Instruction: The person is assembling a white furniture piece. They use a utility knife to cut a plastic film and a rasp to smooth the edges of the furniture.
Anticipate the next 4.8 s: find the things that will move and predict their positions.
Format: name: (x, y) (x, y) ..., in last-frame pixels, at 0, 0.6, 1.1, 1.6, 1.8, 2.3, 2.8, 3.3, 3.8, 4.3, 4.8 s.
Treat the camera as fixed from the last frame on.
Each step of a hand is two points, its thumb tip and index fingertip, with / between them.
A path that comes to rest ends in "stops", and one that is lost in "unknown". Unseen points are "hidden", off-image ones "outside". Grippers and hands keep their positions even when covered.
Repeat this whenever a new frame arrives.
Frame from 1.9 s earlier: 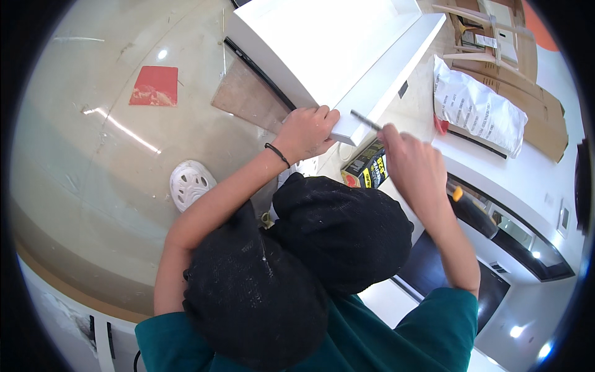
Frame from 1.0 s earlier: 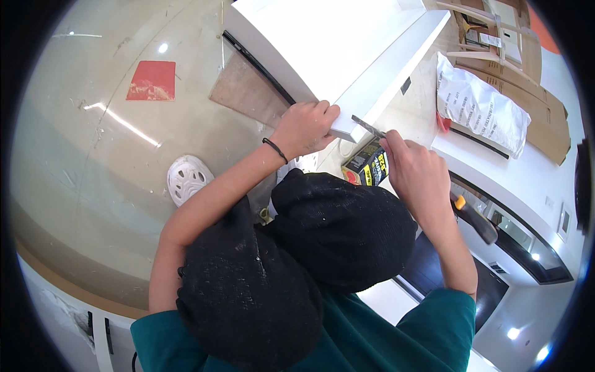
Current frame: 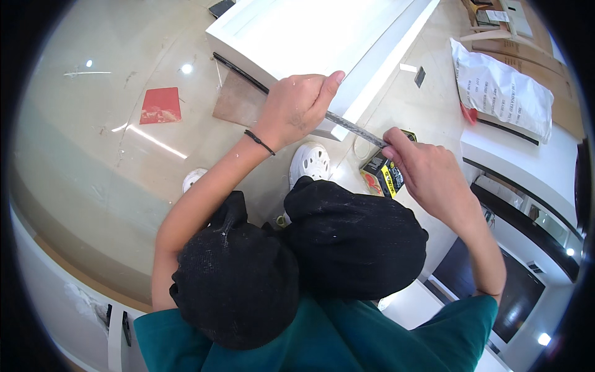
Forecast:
metal rasp with black and orange handle: (395, 152) (405, 130) (406, 156) (410, 140) (402, 142) (405, 145) (408, 147) (458, 102) (463, 108) (397, 142) (392, 152)
left hand: (341, 76)/(315, 101) (312, 61)/(299, 75) (310, 61)/(297, 75) (311, 62)/(299, 74) (314, 62)/(302, 75) (314, 62)/(302, 74) (313, 62)/(301, 74) (332, 116)/(339, 107) (335, 122)/(338, 119) (306, 63)/(307, 61) (323, 150)/(327, 79)
right hand: (387, 151)/(397, 148) (399, 141)/(414, 141) (403, 157)/(418, 157) (403, 146)/(420, 146) (399, 150)/(416, 150) (403, 153)/(420, 154) (407, 154)/(423, 154) (457, 106)/(451, 111) (457, 117)/(451, 94) (403, 160)/(391, 132) (413, 171)/(373, 134)

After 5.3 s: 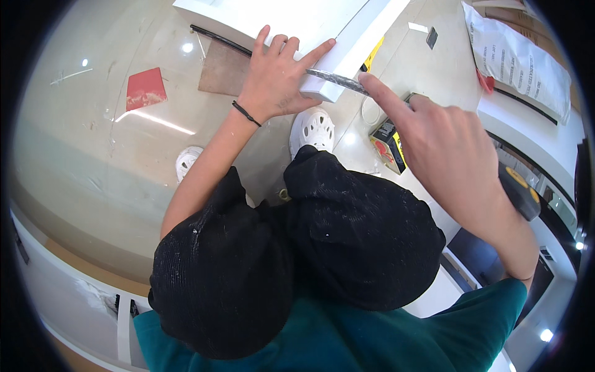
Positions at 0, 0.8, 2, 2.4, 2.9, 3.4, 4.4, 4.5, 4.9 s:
metal rasp with black and orange handle: (390, 100) (392, 93) (399, 112) (387, 99) (385, 98) (386, 105) (397, 108) (388, 98) (392, 110)
right hand: (413, 124)/(369, 80) (414, 116)/(370, 80) (419, 129)/(377, 87) (400, 128)/(360, 84) (402, 123)/(362, 86) (403, 120)/(364, 84) (413, 120)/(377, 86) (409, 114)/(369, 80) (412, 119)/(375, 84)

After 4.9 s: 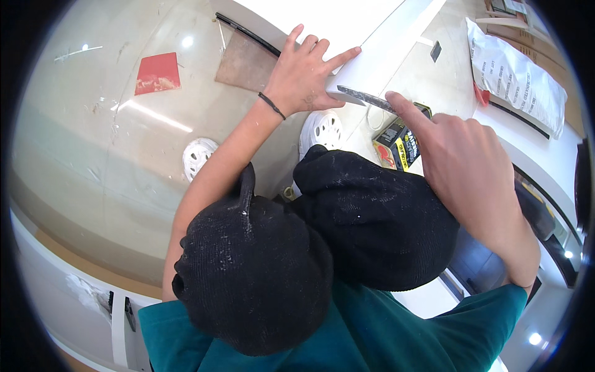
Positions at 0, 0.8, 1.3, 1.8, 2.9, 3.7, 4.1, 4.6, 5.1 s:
metal rasp with black and orange handle: (414, 116) (434, 97) (427, 84) (421, 110) (431, 104) (435, 94) (426, 109) (418, 84) (427, 111)
left hand: (336, 98)/(363, 50) (351, 85)/(337, 90) (337, 34)/(312, 36) (320, 31)/(306, 41) stops
right hand: (430, 125)/(400, 92) (431, 102)/(440, 100) (431, 98)/(429, 87) (427, 124)/(425, 111) (437, 111)/(436, 102) (445, 118)/(444, 108) (435, 121)/(435, 111) (429, 104)/(430, 96) (432, 117)/(433, 110)

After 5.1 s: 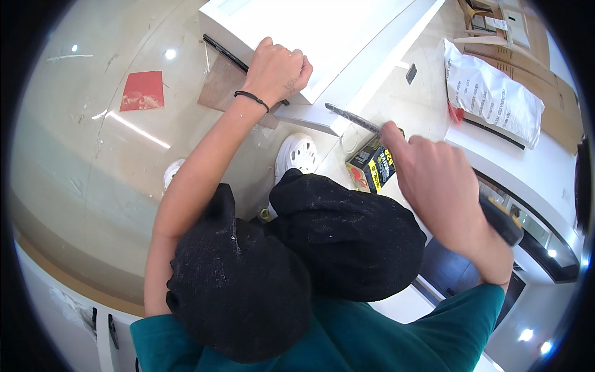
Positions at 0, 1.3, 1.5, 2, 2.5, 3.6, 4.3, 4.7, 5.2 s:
metal rasp with black and orange handle: (398, 139) (405, 93) (403, 108) (405, 99) (410, 92) (405, 111) (409, 102) (410, 89) (408, 103)
right hand: (403, 145)/(404, 138) (405, 103)/(407, 99) (410, 115)/(412, 110) (414, 111)/(414, 105) (416, 108)/(418, 104) (405, 116)/(409, 111) (407, 107)/(417, 106) (405, 91)/(415, 92) (407, 100)/(412, 100)

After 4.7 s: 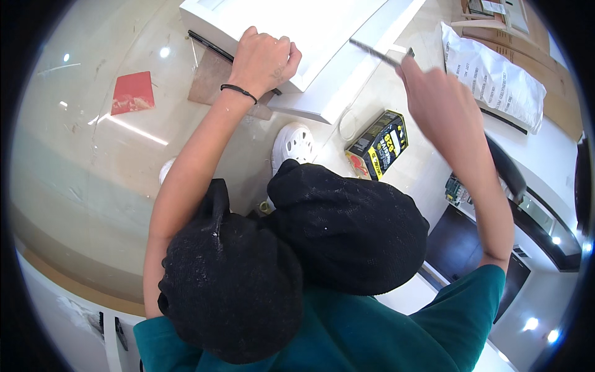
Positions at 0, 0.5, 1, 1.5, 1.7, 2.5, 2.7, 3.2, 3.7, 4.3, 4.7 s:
metal rasp with black and orange handle: (408, 73) (406, 88) (409, 63) (412, 90) (411, 72) (414, 90) (408, 86) (409, 68) (406, 80) (390, 110) (328, 120)
left hand: (292, 46)/(277, 57) (292, 46)/(277, 56) (295, 46)/(280, 55) (293, 46)/(280, 56) (295, 46)/(281, 56) (296, 46)/(281, 56) (294, 46)/(280, 56) (296, 45)/(281, 55) (295, 46)/(281, 56) (347, 82)/(336, 74) (348, 62)/(332, 74)
right hand: (403, 75)/(414, 76) (406, 85)/(411, 84) (403, 71)/(413, 71) (409, 89)/(416, 87) (408, 81)/(417, 80) (411, 94)/(422, 95) (406, 88)/(414, 87) (411, 74)/(415, 75) (409, 91)/(412, 86) (393, 111)/(379, 104) (331, 118)/(322, 115)

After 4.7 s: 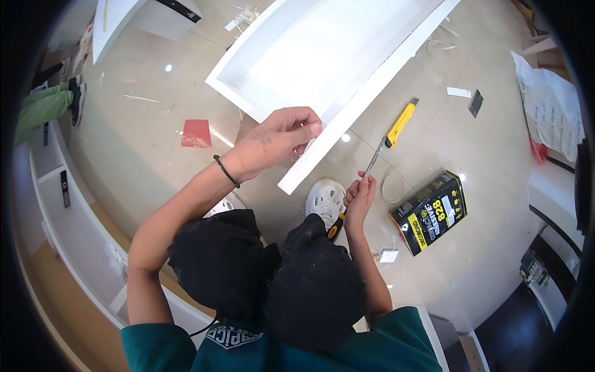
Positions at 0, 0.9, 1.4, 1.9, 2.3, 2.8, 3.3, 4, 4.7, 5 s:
metal rasp with black and orange handle: (364, 179) (375, 177) (359, 208) (370, 175) (361, 188) (381, 156) (360, 194) (365, 185) (376, 157) (369, 167)
left hand: (325, 128)/(316, 140) (323, 90)/(312, 86) (342, 126)/(335, 108) (334, 137)/(304, 138) (333, 136)/(303, 137) (333, 134)/(303, 137) (324, 123)/(308, 127) (325, 125)/(307, 130) (319, 124)/(308, 128) (314, 125)/(306, 126)
right hand: (366, 177)/(359, 173) (368, 182)/(371, 166) (358, 218)/(362, 190) (369, 193)/(369, 169) (362, 194)/(366, 176) (374, 176)/(378, 162) (362, 203)/(363, 182) (369, 200)/(366, 171) (378, 174)/(375, 156) (377, 183)/(374, 160)

